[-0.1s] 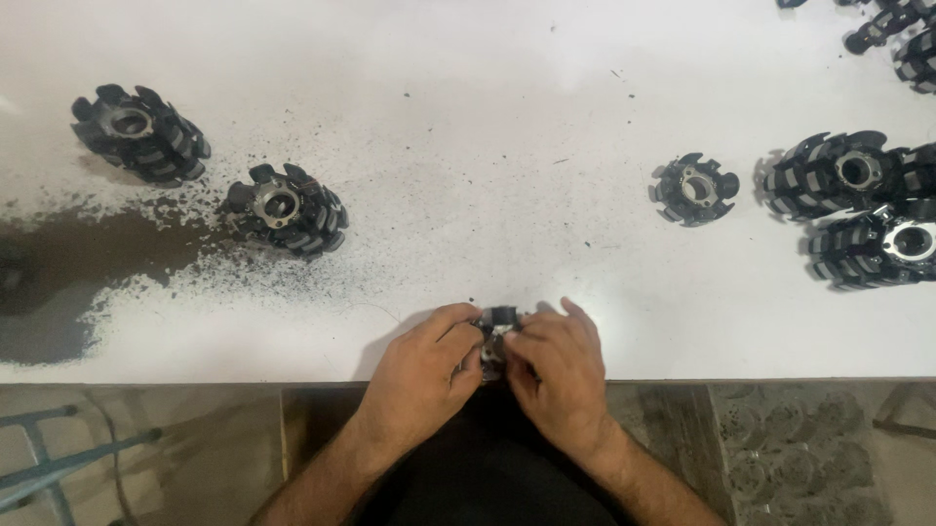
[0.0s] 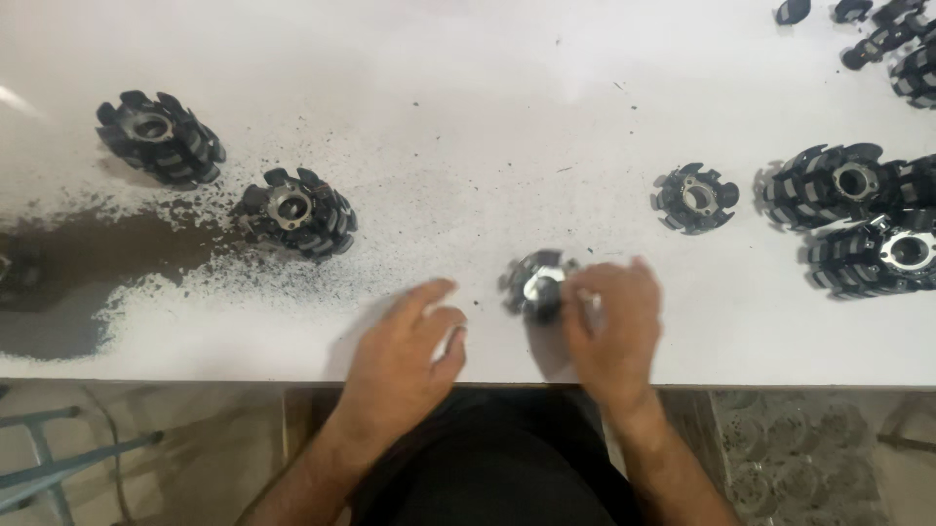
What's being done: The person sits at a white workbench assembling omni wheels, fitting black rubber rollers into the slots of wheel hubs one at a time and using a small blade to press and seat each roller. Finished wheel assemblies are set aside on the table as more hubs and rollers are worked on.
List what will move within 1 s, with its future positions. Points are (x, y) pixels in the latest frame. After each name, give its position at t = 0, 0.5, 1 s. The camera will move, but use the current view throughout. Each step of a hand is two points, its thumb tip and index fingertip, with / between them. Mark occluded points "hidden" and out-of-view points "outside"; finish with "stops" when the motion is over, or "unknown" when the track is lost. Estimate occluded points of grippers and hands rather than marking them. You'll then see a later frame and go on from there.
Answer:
black wheel hub with metal center: (538, 286) (685, 59) (685, 59)
black wheel hub with metal center: (290, 206) (319, 235) (470, 349)
small blade with taped handle: (589, 304) (618, 302) (613, 318)
short stack of black wheel hubs: (309, 222) (332, 251) (328, 262)
left hand: (465, 332)/(458, 315) (357, 286)/(351, 196) (471, 388)/(493, 284)
right hand: (562, 285)/(572, 277) (616, 305)/(629, 293) (609, 327)/(624, 311)

